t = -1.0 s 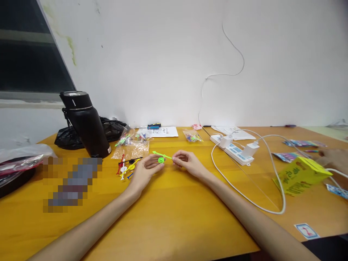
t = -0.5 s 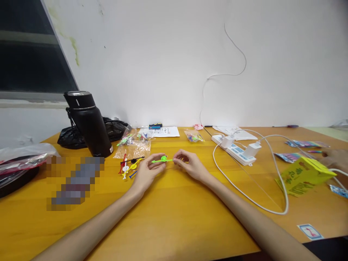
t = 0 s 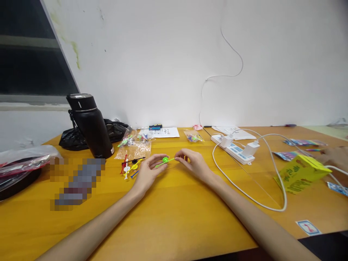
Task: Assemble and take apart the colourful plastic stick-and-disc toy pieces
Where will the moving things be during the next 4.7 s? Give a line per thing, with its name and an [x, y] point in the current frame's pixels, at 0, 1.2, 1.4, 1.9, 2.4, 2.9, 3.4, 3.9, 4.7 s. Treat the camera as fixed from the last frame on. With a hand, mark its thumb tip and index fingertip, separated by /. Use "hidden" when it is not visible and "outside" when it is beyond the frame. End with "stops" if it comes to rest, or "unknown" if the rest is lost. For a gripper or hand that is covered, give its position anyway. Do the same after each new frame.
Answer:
green plastic disc: [165, 160] [165, 160] [165, 161] [168, 159] [166, 155] [162, 159] [163, 158] [126, 144] [118, 165]
green plastic stick: [165, 162] [163, 163] [164, 164] [168, 162] [167, 156] [163, 159] [163, 159] [126, 145] [118, 165]
left hand: [169, 165]/[167, 158] [168, 164]/[166, 157] [169, 164]/[167, 158] [169, 162]/[166, 157] [165, 159]/[165, 154] [167, 160]/[168, 155] [166, 159]/[169, 155] [129, 147]/[128, 149] [125, 155]/[117, 160]
right hand: [176, 159]/[176, 159] [175, 163]/[174, 162] [175, 164]/[171, 163] [166, 177]/[167, 181] [169, 164]/[170, 171] [168, 174]/[169, 177] [169, 169]/[170, 174] stops

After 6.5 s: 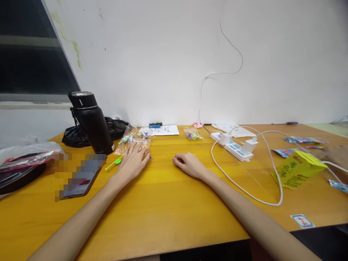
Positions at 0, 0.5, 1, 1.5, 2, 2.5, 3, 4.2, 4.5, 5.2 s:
clear plastic bag: [134, 146] [137, 142] [155, 140] [158, 140] [159, 143] [161, 147] [159, 145] [161, 144] [147, 140] [145, 138]
blue stick-and-disc toy: [138, 164] [138, 164] [138, 164] [138, 164] [138, 164] [138, 164] hidden hidden hidden [152, 159]
left hand: [149, 154]/[148, 150] [150, 153]/[149, 142] [158, 153]/[163, 139] [163, 159]/[169, 143] [164, 160]/[171, 143] [167, 167]/[177, 148] [167, 164]/[165, 138] [157, 156]/[157, 136] [149, 149]/[145, 131] [147, 148]/[144, 130]
right hand: [174, 159]/[180, 166] [174, 159]/[181, 166] [178, 150]/[175, 150] [177, 152]/[174, 153] [177, 146]/[176, 154] [177, 149]/[180, 142] [176, 148]/[173, 143] [184, 142]/[182, 134] [175, 153]/[172, 153] [151, 162]/[150, 161]

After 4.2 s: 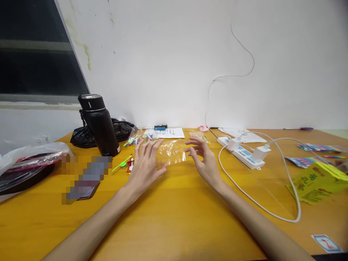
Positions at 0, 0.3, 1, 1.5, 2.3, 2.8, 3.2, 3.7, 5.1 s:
clear plastic bag: [171, 152] [155, 146] [153, 145] [155, 146] [162, 150] [166, 156] [152, 140] [149, 141] [168, 156]
blue stick-and-disc toy: hidden hidden [158, 164] [169, 157] [171, 147] [160, 160] [146, 151] [145, 151] [161, 163]
left hand: [163, 161]/[164, 141] [155, 154]/[152, 136] [153, 152]/[150, 134] [152, 154]/[150, 134] [154, 156]/[156, 137] [162, 163]/[166, 143] [151, 150]/[144, 131] [150, 150]/[143, 132] [164, 165]/[167, 144]
right hand: [191, 148]/[190, 139] [181, 158]/[178, 158] [157, 167]/[156, 166] [179, 158]/[181, 160] [183, 149]/[183, 150] [174, 156]/[170, 155] [170, 162]/[168, 161] [149, 166]/[149, 164] [177, 156]/[176, 156]

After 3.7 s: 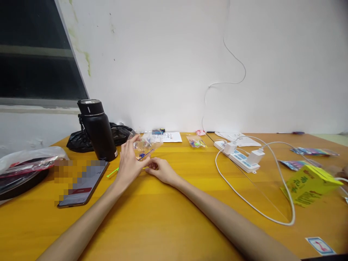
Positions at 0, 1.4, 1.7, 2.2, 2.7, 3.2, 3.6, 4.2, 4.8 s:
clear plastic bag: [147, 145] [165, 160] [164, 161] [172, 166] [151, 149] [151, 149] [152, 149] stops
blue stick-and-disc toy: [142, 155] [158, 168] [157, 168] [163, 174] [147, 160] stops
yellow stick-and-disc toy: hidden [164, 160] [163, 163] [167, 166] [145, 154] stops
black stick-and-disc toy: hidden [135, 165] [135, 165] [135, 165] hidden hidden hidden [157, 162] [173, 143]
left hand: [147, 154]/[141, 136] [161, 169]/[164, 148] [162, 169]/[165, 148] [168, 174]/[170, 151] [152, 156]/[145, 140] [151, 157]/[145, 141] [153, 158]/[147, 142] [153, 158]/[147, 142] [150, 158]/[146, 141]
right hand: [146, 170]/[146, 168] [173, 160]/[173, 160] [171, 162]/[169, 162] [182, 154]/[180, 156] [148, 162]/[145, 161] [148, 167]/[150, 168] [148, 168]/[150, 170] [153, 164]/[153, 164] [185, 145]/[183, 144]

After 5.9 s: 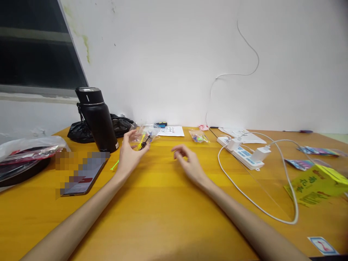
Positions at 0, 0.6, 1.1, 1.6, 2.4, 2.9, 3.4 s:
clear plastic bag: [145, 136] [137, 135] [154, 144] [162, 151] [150, 140] [148, 138] [154, 143]
blue stick-and-disc toy: hidden hidden [147, 154] [153, 162] [146, 154] [142, 150] [146, 155]
yellow stick-and-disc toy: [141, 142] [135, 140] [147, 146] [155, 154] [144, 145] [142, 142] [146, 147]
black stick-and-disc toy: [144, 144] [139, 140] [152, 149] [158, 157] [147, 147] [144, 145] [148, 150]
white stick-and-disc toy: hidden [133, 165] [182, 139] [166, 151] [145, 148] hidden hidden
red stick-and-disc toy: [126, 161] [126, 161] [126, 161] [126, 161] [126, 161] [155, 151] [179, 142]
left hand: [150, 144]/[139, 131] [144, 140]/[132, 129] [153, 151]/[149, 134] [160, 159]/[161, 140] [152, 147]/[144, 131] [149, 146]/[141, 130] [153, 150]/[149, 134]
right hand: [175, 154]/[171, 153] [135, 172]/[131, 174] [189, 143]/[185, 140] [177, 152]/[175, 152] [166, 162]/[160, 160] [135, 152]/[128, 144] [185, 147]/[181, 144]

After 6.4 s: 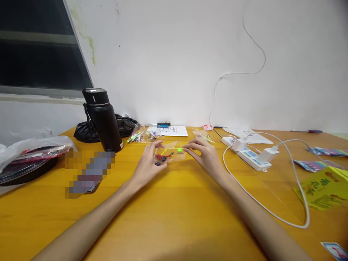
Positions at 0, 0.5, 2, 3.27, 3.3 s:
green plastic disc: [180, 150] [170, 160] [168, 155] [160, 176] [159, 175]
green plastic stick: [178, 149] [169, 160] [168, 154] [158, 179] [158, 177]
clear plastic bag: [168, 154] [169, 164] [173, 161] [167, 176] [166, 175]
blue stick-and-disc toy: [159, 163] [166, 173] [177, 169] [173, 184] [173, 183]
black stick-and-disc toy: [164, 158] [172, 168] [178, 160] [170, 174] [170, 174]
white stick-and-disc toy: hidden hidden [172, 172] [166, 187] [165, 186]
red stick-and-disc toy: [159, 157] [168, 165] [172, 160] [165, 177] [165, 175]
left hand: [165, 161]/[164, 143] [173, 171]/[175, 150] [174, 165]/[172, 149] [173, 157]/[173, 150] [172, 157]/[173, 150]
right hand: [186, 149]/[183, 149] [176, 161]/[173, 160] [190, 148]/[186, 147] [183, 150]/[184, 146] [184, 149]/[184, 145]

